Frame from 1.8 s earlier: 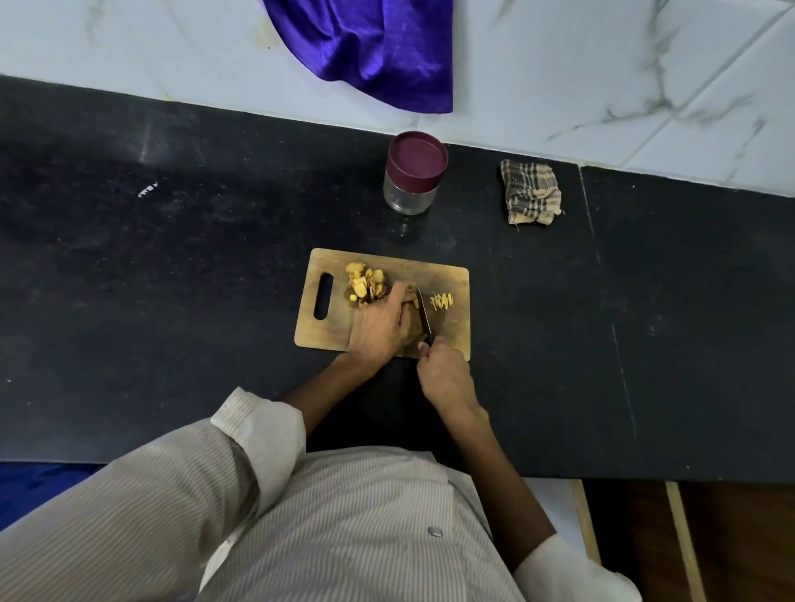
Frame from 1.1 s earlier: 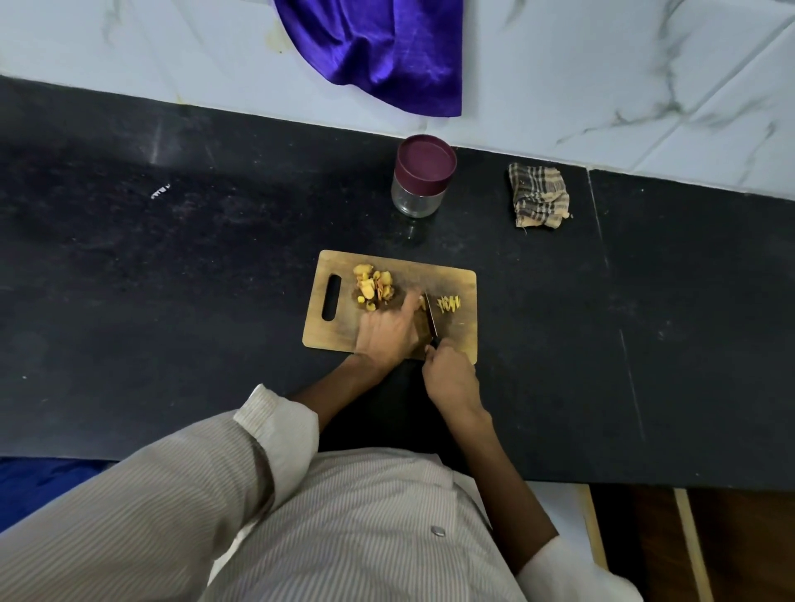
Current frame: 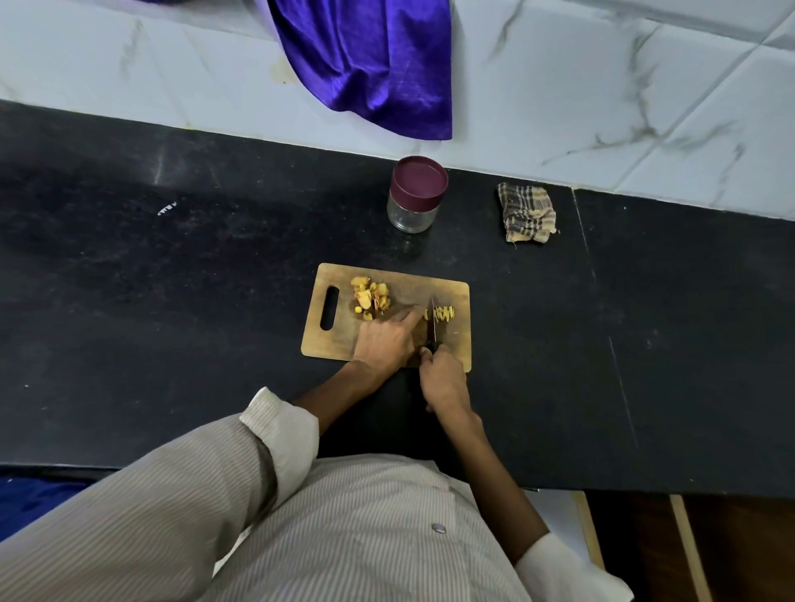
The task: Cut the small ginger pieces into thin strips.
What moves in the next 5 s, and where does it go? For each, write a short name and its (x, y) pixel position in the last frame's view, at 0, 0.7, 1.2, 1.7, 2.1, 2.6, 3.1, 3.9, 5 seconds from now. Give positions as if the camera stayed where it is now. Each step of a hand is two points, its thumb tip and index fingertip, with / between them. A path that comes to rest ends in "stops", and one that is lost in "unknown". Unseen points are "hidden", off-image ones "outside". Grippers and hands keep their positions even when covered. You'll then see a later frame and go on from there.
small black-handled knife: (432, 328) (436, 330) (446, 327) (445, 329) (441, 333) (453, 334) (439, 331) (431, 331) (428, 340)
left hand: (417, 332)/(420, 298) (419, 334)/(422, 304) (410, 341)/(414, 318) (405, 335)/(414, 317) (415, 318)/(434, 299) (423, 306)/(439, 284) (413, 317)/(419, 305) (414, 340)/(415, 313) (415, 338)/(418, 309)
right hand: (421, 346)/(425, 357) (423, 347)/(426, 359) (435, 344)/(434, 356) (438, 339)/(439, 353) (439, 348)/(447, 346) (448, 347)/(457, 345) (437, 348)/(436, 356) (428, 350)/(429, 360) (428, 363)/(433, 371)

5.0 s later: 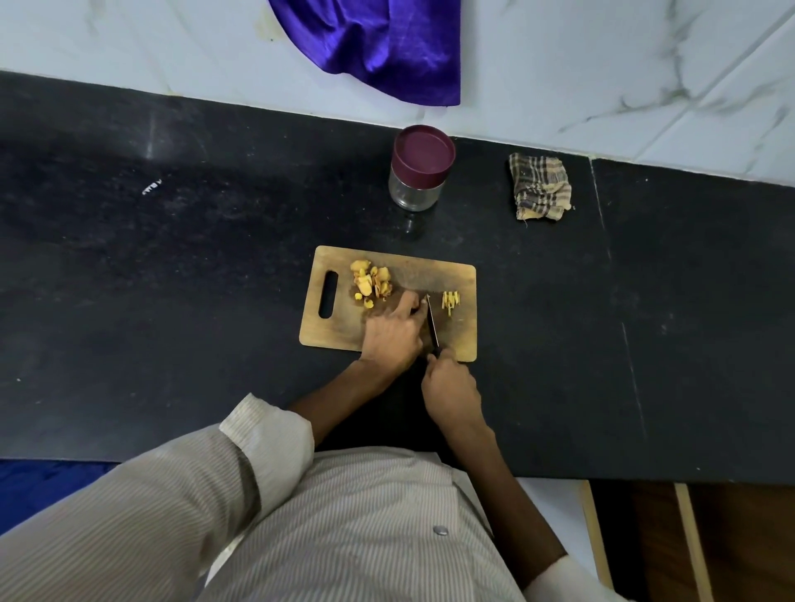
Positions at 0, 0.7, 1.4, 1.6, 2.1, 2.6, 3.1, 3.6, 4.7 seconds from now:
small black-handled knife: (432, 328) (444, 314) (429, 325) (443, 324) (434, 322) (439, 319) (423, 295) (426, 299) (443, 301)
yellow ginger slice: hidden hidden hidden hidden hidden hidden (365, 287) (365, 284) (411, 294)
left hand: (418, 325)/(422, 295) (415, 331)/(420, 297) (400, 327)/(410, 310) (400, 327)/(410, 308) (400, 327)/(410, 307) (400, 331)/(414, 315) (381, 329)/(391, 316) (366, 291)/(360, 279) (409, 294)/(411, 278)
right hand: (432, 353)/(437, 359) (438, 333)/(439, 345) (428, 345)/(431, 357) (439, 344)/(440, 354) (434, 345)/(434, 354) (437, 340)/(437, 350) (422, 317)/(424, 325) (424, 318)/(425, 330) (436, 323)/(431, 330)

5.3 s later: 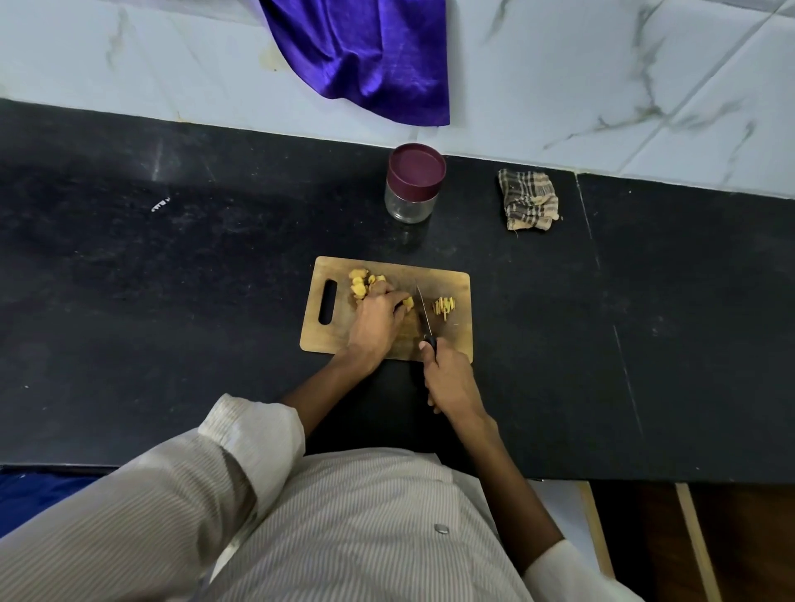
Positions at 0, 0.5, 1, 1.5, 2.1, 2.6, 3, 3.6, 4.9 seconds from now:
small black-handled knife: (426, 319) (420, 320) (419, 319) (432, 322) (425, 322) (419, 320) (420, 324) (428, 316) (440, 351)
right hand: (421, 341)/(422, 356) (418, 340)/(422, 352) (419, 336)/(422, 346) (429, 340)/(432, 351) (420, 340)/(422, 352) (416, 339)/(418, 351) (420, 346)/(424, 354) (424, 336)/(426, 347) (442, 363)/(443, 384)

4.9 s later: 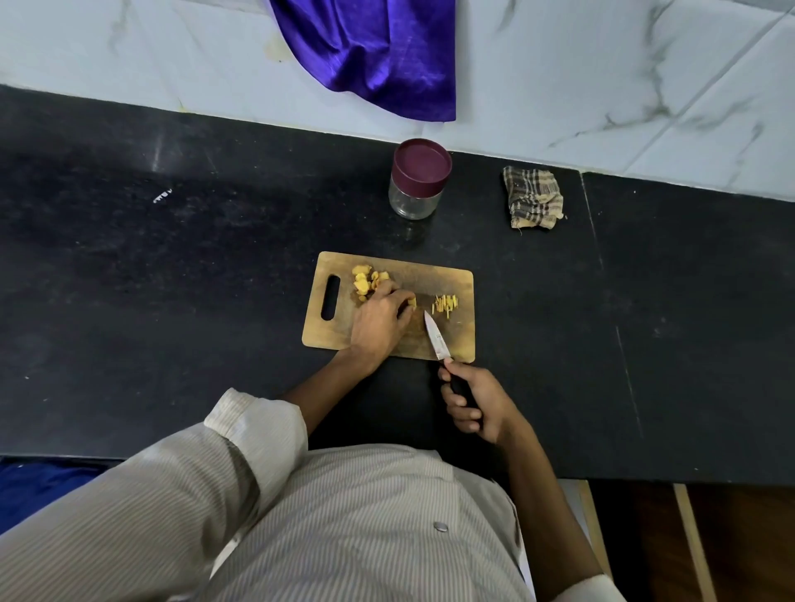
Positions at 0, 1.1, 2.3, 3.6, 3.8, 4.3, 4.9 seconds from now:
small black-handled knife: (442, 349) (423, 319) (441, 320) (420, 326) (420, 316) (436, 316) (439, 341)
right hand: (445, 360)/(445, 381) (420, 336)/(421, 350) (435, 335)/(431, 347) (423, 347)/(427, 355) (419, 337)/(425, 347) (429, 333)/(430, 348) (438, 356)/(433, 372)

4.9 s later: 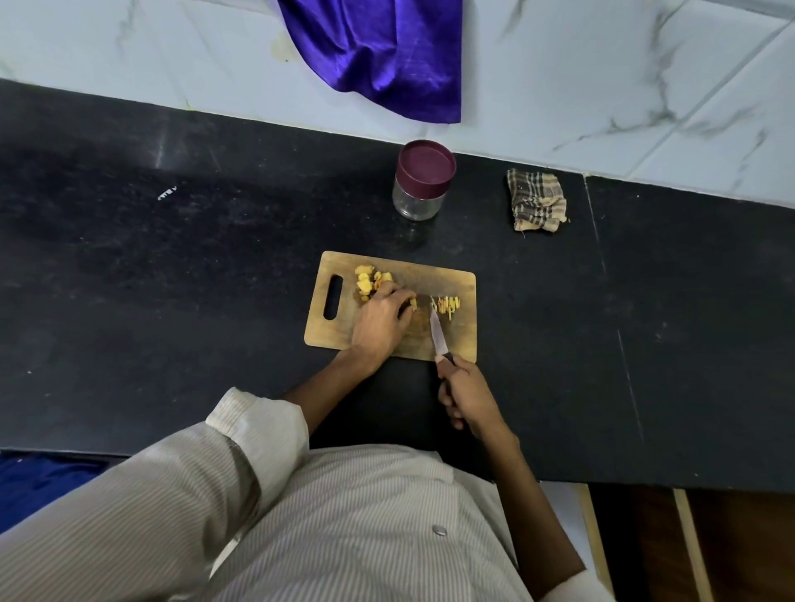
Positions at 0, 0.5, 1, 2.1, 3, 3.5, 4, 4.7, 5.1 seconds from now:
small black-handled knife: (441, 343) (440, 341) (426, 322) (424, 331) (447, 317) (442, 325) (441, 323) (449, 327) (432, 321)
left hand: (408, 303)/(411, 290) (408, 305)/(410, 285) (408, 306)/(407, 272) (407, 304)/(404, 271) (407, 307)/(407, 276) (404, 305)/(406, 276) (403, 306)/(407, 278) (403, 309)/(414, 276) (396, 310)/(401, 270)
right hand: (440, 357)/(435, 373) (441, 355)/(442, 376) (423, 339)/(421, 355) (424, 352)/(428, 365) (442, 335)/(439, 351) (437, 343)/(435, 357) (439, 336)/(444, 343) (447, 339)/(451, 343) (427, 341)/(426, 345)

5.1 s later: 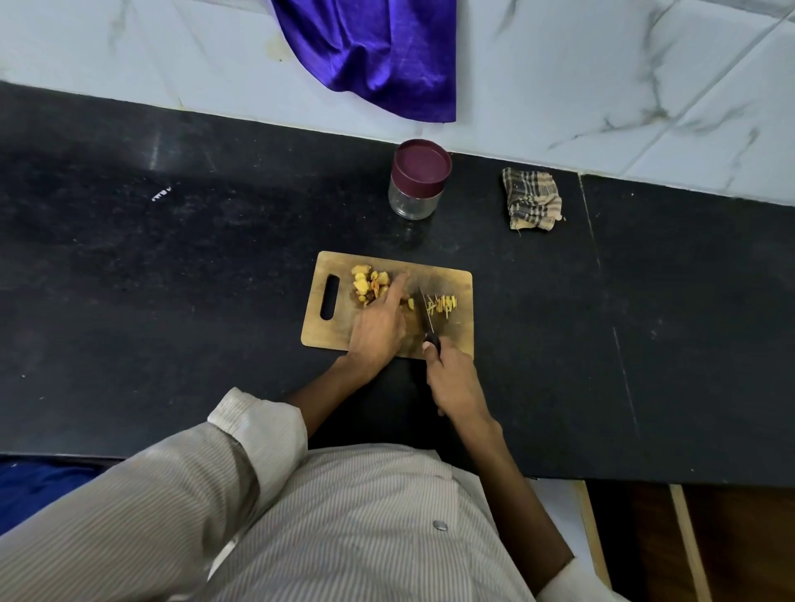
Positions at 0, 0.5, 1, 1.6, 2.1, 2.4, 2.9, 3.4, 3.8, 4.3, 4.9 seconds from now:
small black-handled knife: (429, 320) (420, 323) (418, 318) (417, 324) (430, 321) (435, 317) (419, 323) (418, 321) (419, 332) (435, 325) (412, 334)
left hand: (393, 309)/(398, 269) (395, 312)/(399, 272) (394, 317)/(399, 268) (396, 316)/(403, 263) (396, 318)/(405, 270) (392, 319)/(394, 272) (392, 320)/(393, 272) (392, 327)/(396, 277) (399, 328)/(394, 276) (395, 330)/(399, 277) (391, 324)/(398, 300)
right hand: (424, 340)/(423, 344) (419, 341)/(419, 352) (415, 336)/(419, 344) (417, 349)/(423, 354) (426, 339)/(427, 348) (426, 337)/(425, 345) (415, 342)/(415, 355) (417, 343)/(420, 350) (421, 362)/(426, 367) (431, 347)/(432, 356) (409, 350)/(410, 361)

